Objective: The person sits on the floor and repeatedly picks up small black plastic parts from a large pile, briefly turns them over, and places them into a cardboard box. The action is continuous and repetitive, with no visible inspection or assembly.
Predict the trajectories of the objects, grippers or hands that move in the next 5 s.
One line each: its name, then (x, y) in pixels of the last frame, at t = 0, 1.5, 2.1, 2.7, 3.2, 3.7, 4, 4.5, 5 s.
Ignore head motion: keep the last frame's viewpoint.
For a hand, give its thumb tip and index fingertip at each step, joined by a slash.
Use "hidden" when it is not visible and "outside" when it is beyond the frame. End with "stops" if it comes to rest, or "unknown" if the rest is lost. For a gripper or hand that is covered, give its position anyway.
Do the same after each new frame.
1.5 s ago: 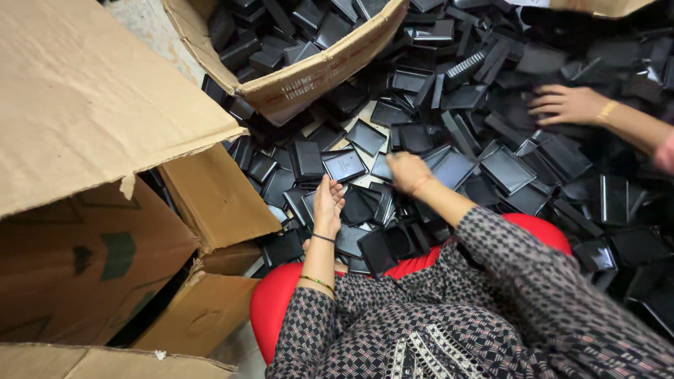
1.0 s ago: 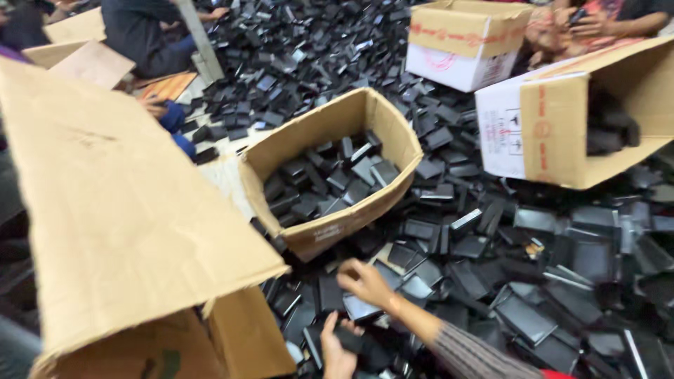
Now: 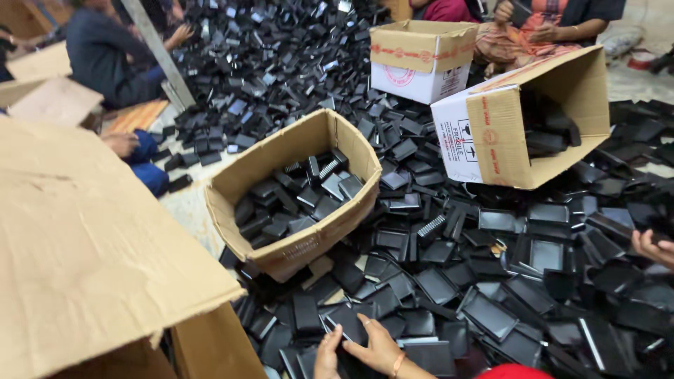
black plastic case half: (345, 328) (340, 351) (340, 355) (347, 344) (345, 344) (349, 345) (348, 349) (272, 186) (272, 216)
black plastic case lid: (349, 322) (341, 348) (340, 353) (347, 342) (345, 342) (350, 343) (348, 346) (273, 184) (272, 215)
left hand: (335, 319)/(343, 319) (310, 323)/(328, 337) (309, 325)/(324, 340) (323, 325)/(329, 343) (320, 326)/(326, 344) (330, 323)/(335, 340) (331, 325)/(332, 340) (298, 341)/(322, 336) (332, 353)/(349, 359)
right hand: (348, 343)/(359, 313) (350, 353)/(353, 338) (349, 357)/(354, 346) (359, 336)/(360, 328) (353, 347)/(362, 337) (358, 330)/(368, 339) (352, 348)/(358, 344) (293, 238)/(300, 215) (393, 220)/(400, 202)

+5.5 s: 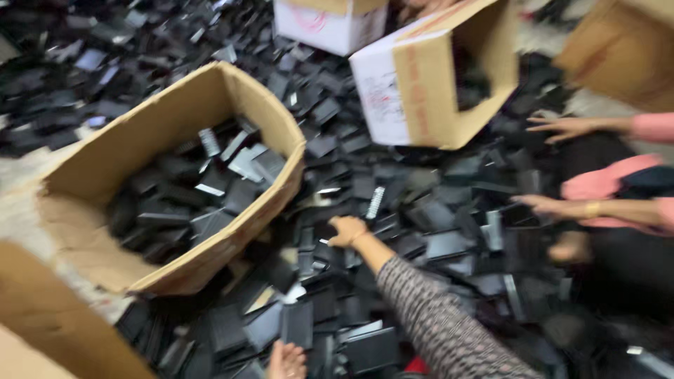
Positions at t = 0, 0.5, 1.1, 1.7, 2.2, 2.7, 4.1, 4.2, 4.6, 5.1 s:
black plastic case half: hidden (296, 319) outside outside (281, 355) (288, 362) outside outside outside (276, 339)
black plastic case piece: hidden hidden (493, 72) (327, 24) hidden hidden hidden hidden hidden hidden
black plastic case lid: hidden hidden hidden hidden hidden (310, 264) outside outside outside (276, 337)
left hand: (276, 334)/(289, 339) (291, 328)/(286, 315) (267, 358)/(299, 335) (253, 344)/(287, 337) (238, 326)/(268, 321) (268, 322)/(270, 318) outside/(263, 347) (293, 377)/(272, 344) outside (177, 215)/(114, 223)
right hand: (328, 242)/(331, 222) (312, 323)/(314, 307) (479, 107)/(484, 84) outside (365, 290)/(361, 274) (317, 265)/(316, 261) outside/(310, 373) (326, 375)/(314, 363) outside (373, 281)/(378, 275)

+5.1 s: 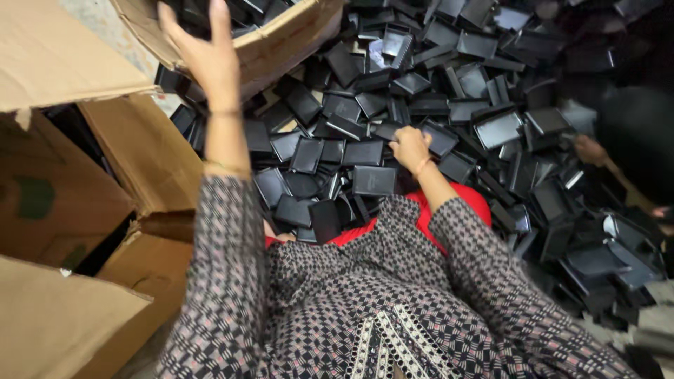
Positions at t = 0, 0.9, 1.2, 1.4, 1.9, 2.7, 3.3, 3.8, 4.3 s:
black plastic case half: (295, 143) (237, 10) stops
black plastic case lid: (295, 142) (237, 9) stops
black plastic case half: (390, 133) (303, 180) (326, 169) (306, 160) (300, 172) (239, 53) outside outside outside
black plastic case lid: hidden (377, 79) (329, 159) (307, 156) (302, 171) (239, 51) outside outside outside
black plastic case half: hidden hidden (365, 105) (365, 105) (365, 105) (365, 105) (378, 92) (317, 186) (310, 191)
left hand: (219, 7)/(164, 1) (299, 169)/(294, 167) (321, 165)/(328, 164) (305, 154)/(310, 158) (273, 154)/(304, 152) (247, 163)/(277, 154) (288, 161)/(309, 166) (311, 164)/(331, 165) (299, 169)/(302, 171)
right hand: (391, 141)/(398, 137) (377, 103)/(373, 88) (335, 163)/(339, 135) (310, 185)/(318, 146) (308, 191)/(308, 168) (280, 88)/(285, 62) (379, 113)/(376, 99) (317, 140)/(319, 136) (320, 83)/(318, 77)

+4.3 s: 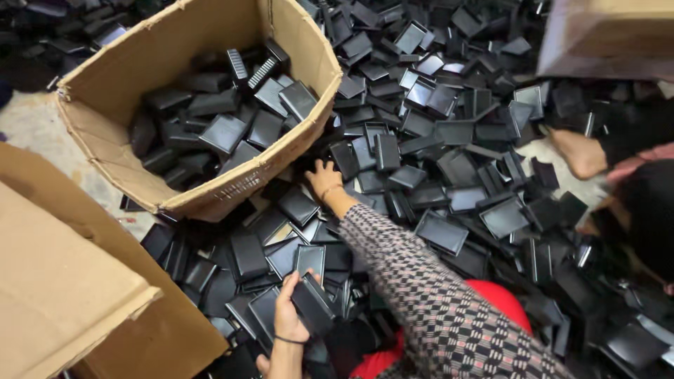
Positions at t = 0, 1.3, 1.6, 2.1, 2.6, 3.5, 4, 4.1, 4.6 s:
black plastic case half: (313, 304) (297, 293) (304, 307) (301, 307) (297, 291) (254, 137) (222, 133) stops
left hand: (295, 276)/(299, 278) (259, 264)/(285, 265) (267, 281)/(291, 279) (263, 279)/(291, 276) (264, 273)/(294, 262) (225, 281)/(256, 267) (278, 295)/(298, 294) (277, 290)/(297, 291) (292, 279)/(287, 283)
right hand: (305, 178)/(302, 172) (296, 190)/(300, 161) (376, 156)/(388, 145) (346, 202)/(343, 169) (300, 309)/(303, 274) (283, 174)/(293, 145) (353, 147)/(367, 131) (345, 152)/(364, 129) (342, 189)/(345, 151)

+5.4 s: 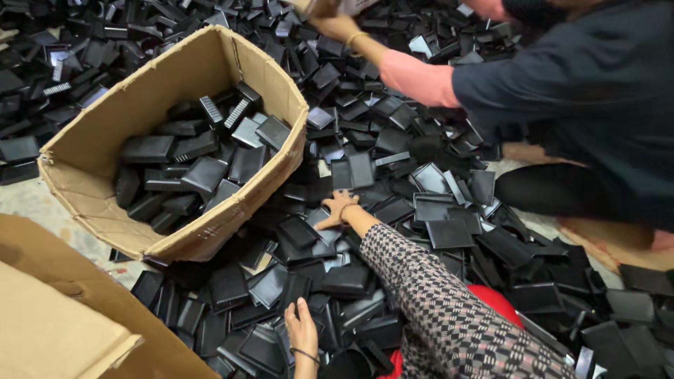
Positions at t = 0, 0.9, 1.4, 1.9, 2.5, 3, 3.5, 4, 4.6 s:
black plastic case half: (296, 293) (291, 278) (307, 292) outside outside outside outside outside outside
black plastic case piece: hidden hidden (370, 296) outside outside outside outside hidden hidden
ribbed black plastic case lid: hidden hidden hidden hidden hidden hidden (351, 304) outside outside
left hand: (301, 300)/(291, 303) (303, 284)/(304, 279) (297, 302)/(302, 289) outside outside outside/(265, 367) (314, 372)/(309, 356) (338, 378)/(343, 360) outside/(353, 377)
right hand: (314, 231)/(323, 198) (345, 272)/(327, 258) (373, 306)/(369, 293) outside outside (352, 306)/(356, 282) (361, 319)/(368, 299) outside outside

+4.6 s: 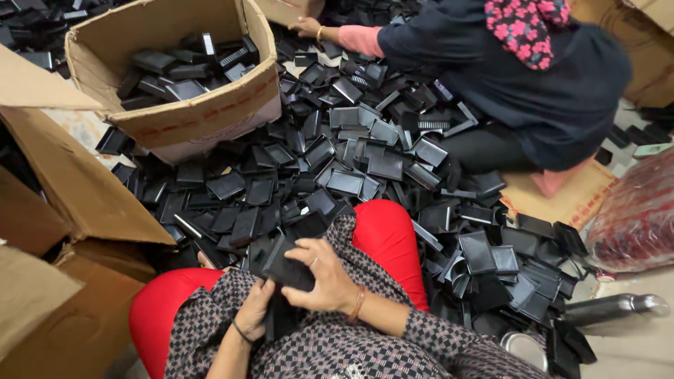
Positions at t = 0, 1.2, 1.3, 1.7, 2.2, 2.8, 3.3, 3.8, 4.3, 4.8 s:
black plastic case half: (278, 307) (268, 260) (262, 261) (258, 253) hidden hidden hidden hidden hidden hidden
ribbed black plastic case lid: (289, 264) (270, 258) (264, 259) (258, 251) hidden hidden hidden hidden hidden hidden
black plastic case half: hidden hidden hidden hidden hidden hidden (245, 230) (257, 237) (275, 231) (252, 236)
ribbed black plastic case lid: hidden hidden hidden hidden hidden hidden (276, 149) (389, 42) (279, 218) (255, 234)
left hand: (274, 275)/(284, 267) (230, 237)/(260, 234) (217, 238)/(249, 239) (228, 229)/(237, 247) (213, 198)/(236, 199) (239, 203)/(248, 207) (227, 202)/(239, 201) (243, 204)/(251, 212) (268, 209)/(279, 210) (214, 208)/(248, 207)
right hand: (289, 291)/(291, 252) (268, 275)/(268, 248) (264, 277)/(264, 245) (269, 260)/(275, 250) (245, 73)/(257, 77) (291, 207)/(291, 197) (266, 159)/(273, 149) (393, 72)/(388, 70) (290, 222)/(293, 204) (260, 248)/(263, 220)

